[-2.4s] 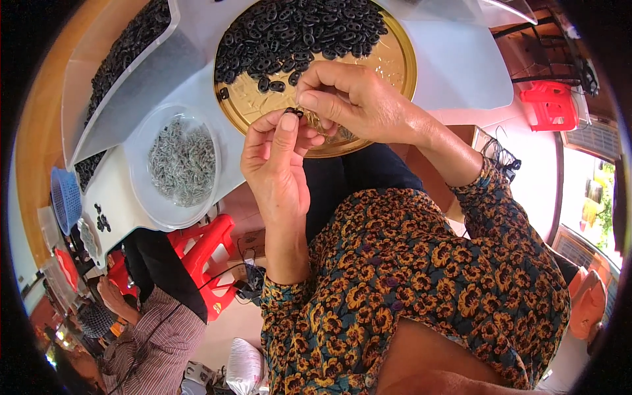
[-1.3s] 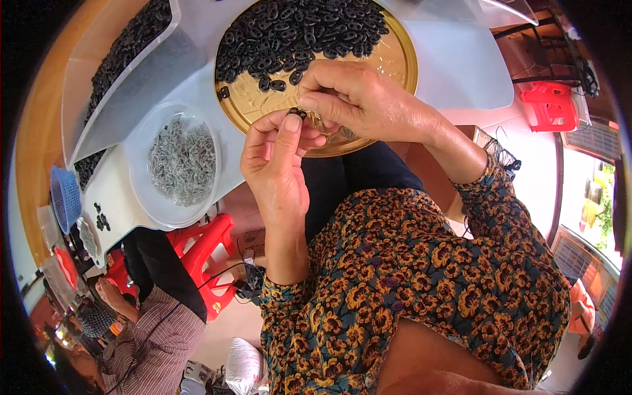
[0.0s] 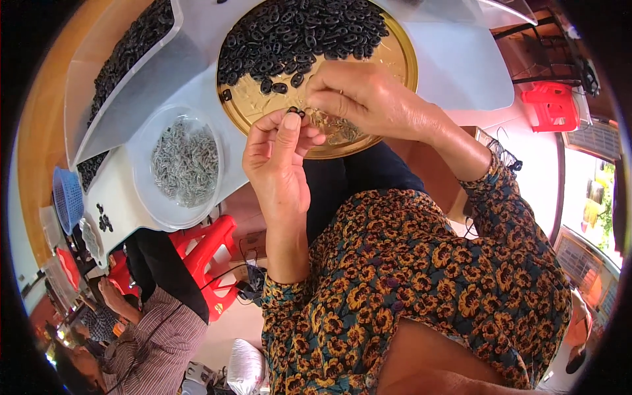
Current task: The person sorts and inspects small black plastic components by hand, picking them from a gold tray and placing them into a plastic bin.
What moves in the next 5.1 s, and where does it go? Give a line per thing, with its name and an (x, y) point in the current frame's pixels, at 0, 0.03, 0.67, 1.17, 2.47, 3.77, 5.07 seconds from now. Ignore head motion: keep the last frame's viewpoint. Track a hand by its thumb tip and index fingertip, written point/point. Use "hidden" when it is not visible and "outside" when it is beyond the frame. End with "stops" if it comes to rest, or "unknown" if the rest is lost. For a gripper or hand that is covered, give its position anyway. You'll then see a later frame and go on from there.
black oval plastic base piece: (295, 112) (297, 112) (315, 131) (299, 124) (288, 141) (296, 152) (284, 121)
black oval plastic cover piece: hidden hidden (317, 79) (317, 79) (314, 80) (294, 103) (297, 96)
left hand: (290, 116)/(288, 111) (291, 118)/(289, 112) (316, 136)/(311, 130) (294, 129)/(293, 121) (284, 147)/(281, 139) (292, 157)/(283, 142) (278, 129)/(275, 119)
right hand: (317, 97)/(317, 91) (317, 101)/(316, 93) (330, 140)/(335, 128) (323, 114)/(329, 103) (323, 81)/(328, 72) (317, 103)/(293, 98) (313, 96)/(300, 93)

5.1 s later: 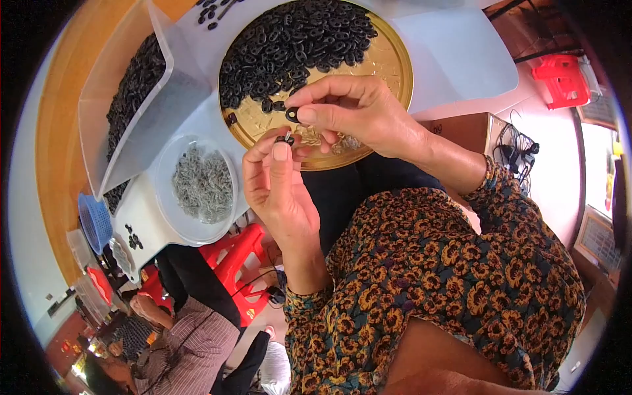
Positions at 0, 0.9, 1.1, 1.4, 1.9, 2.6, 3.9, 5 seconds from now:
black oval plastic cover piece: (293, 115) (291, 119) (288, 124) (289, 124) (291, 129) (291, 128) (283, 139) (288, 133)
left hand: (279, 148)/(276, 138) (285, 140)/(280, 135) (285, 139)/(282, 134) (289, 140)/(285, 136) (291, 145)/(288, 138) (297, 145)/(285, 136) (289, 152)/(285, 148) (296, 147)/(292, 150)
right hand: (307, 113)/(296, 111) (305, 121)/(300, 112) (303, 124)/(299, 114) (305, 127)/(300, 117) (304, 132)/(299, 121) (302, 126)/(302, 121) (296, 135)/(286, 125) (293, 131)/(289, 135)

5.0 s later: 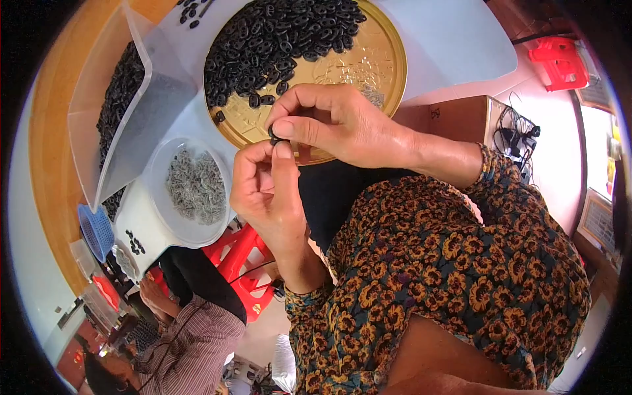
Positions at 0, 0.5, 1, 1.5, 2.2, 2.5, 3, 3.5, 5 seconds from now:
black oval plastic cover piece: (275, 130) (282, 116) (279, 121) (274, 128) (277, 134) (274, 147) (285, 137) hidden hidden
black oval plastic piece: (268, 100) (268, 100) (268, 100) (268, 100) (268, 100) (268, 100) (268, 100) (268, 100) (276, 136)
black oval plastic piece: (282, 88) (282, 88) (282, 88) (282, 88) (282, 88) (282, 88) (282, 88) (282, 88) (275, 125)
black oval plastic piece: (254, 100) (254, 100) (254, 100) (254, 100) (254, 100) (254, 100) (254, 100) (254, 100) (261, 124)
left hand: (284, 145)/(280, 148) (275, 148)/(272, 146) (277, 145)/(276, 146) (276, 143)/(276, 142) (283, 154)/(272, 135) (284, 160)/(277, 131) (302, 164)/(260, 133) (269, 153)/(256, 138) (266, 161)/(261, 147)
right hand: (279, 128)/(276, 132) (293, 103)/(276, 111) (292, 113)/(279, 112) (290, 125)/(277, 114) (288, 123)/(274, 115) (288, 137)/(268, 109) (302, 118)/(283, 88) unknown

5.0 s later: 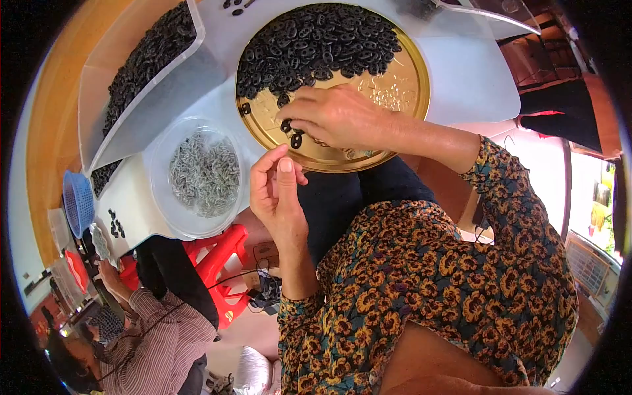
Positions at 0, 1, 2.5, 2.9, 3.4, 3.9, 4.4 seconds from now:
black oval plastic piece: (299, 129) (306, 141) stops
black oval plastic piece: (286, 125) (286, 135) hidden (276, 133) (274, 133) hidden hidden
black oval plastic piece: (323, 74) (323, 77) (313, 101) (307, 125) (309, 131) hidden hidden
black oval plastic piece: hidden hidden hidden hidden hidden (286, 97) (295, 108)
left hand: (285, 163)/(281, 148) (311, 167)/(302, 148) (333, 151)/(311, 122) (328, 161)/(305, 135) (331, 167)/(312, 140) (337, 155)/(315, 126) (334, 156)/(312, 130)
right hand: (296, 123)/(287, 112) (340, 80)/(333, 71) (330, 107)/(324, 93) (319, 121)/(307, 108) (307, 118)/(285, 105) (298, 95)/(295, 88) (306, 103)/(302, 96)

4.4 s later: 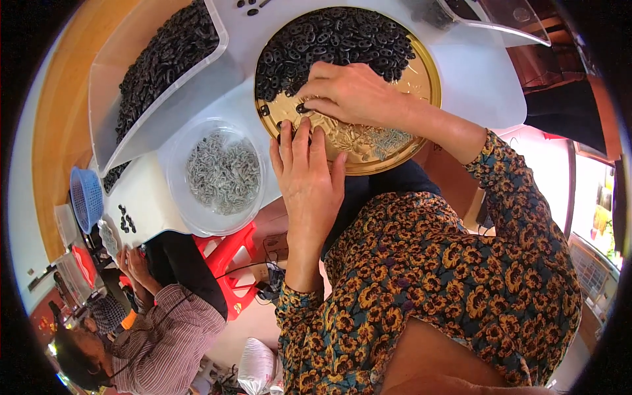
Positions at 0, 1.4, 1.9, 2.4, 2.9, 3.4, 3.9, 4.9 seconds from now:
small squarish black plastic piece: (264, 111) hidden hidden (353, 179) (357, 184) (327, 187) (321, 178) (307, 160)
black oval plastic piece: (302, 108) hidden (285, 109) stops
left hand: (340, 154)/(319, 129) (330, 149)/(317, 123) (344, 153)/(343, 143) (342, 184)/(338, 175) (348, 190)/(346, 179) (323, 192)/(319, 183) unknown
right hand: (313, 103)/(309, 96) (268, 100)/(277, 93) (345, 133)/(348, 147) (364, 188)/(368, 176) (372, 187)/(374, 175) (364, 133)/(367, 127) (362, 151)/(362, 144) (349, 141)/(352, 134)

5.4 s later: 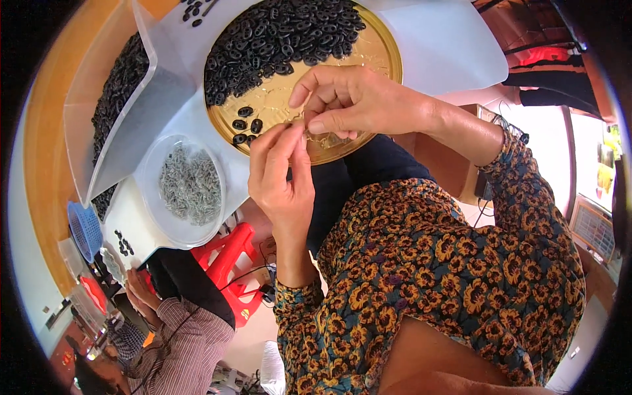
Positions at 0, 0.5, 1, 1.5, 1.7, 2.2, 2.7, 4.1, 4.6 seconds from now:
small metal spring clip: (302, 118) (301, 130) (300, 128) (302, 128) (306, 130) (314, 130) (312, 130) hidden (315, 123)
left hand: (298, 137)/(291, 120) (300, 137)/(295, 130) (290, 137)/(289, 132) (301, 137)/(293, 131) (304, 137)/(296, 130) (311, 139)/(309, 125) (311, 137)/(304, 131) (307, 142)/(304, 134) (294, 138)/(290, 125)
right hand: (312, 126)/(297, 107) (315, 130)/(293, 100) (313, 132)/(300, 110) (313, 131)/(308, 123) (317, 132)/(309, 125) (324, 135)/(318, 125) (325, 132)/(306, 107) (322, 139)/(313, 128) (325, 123)/(326, 112)

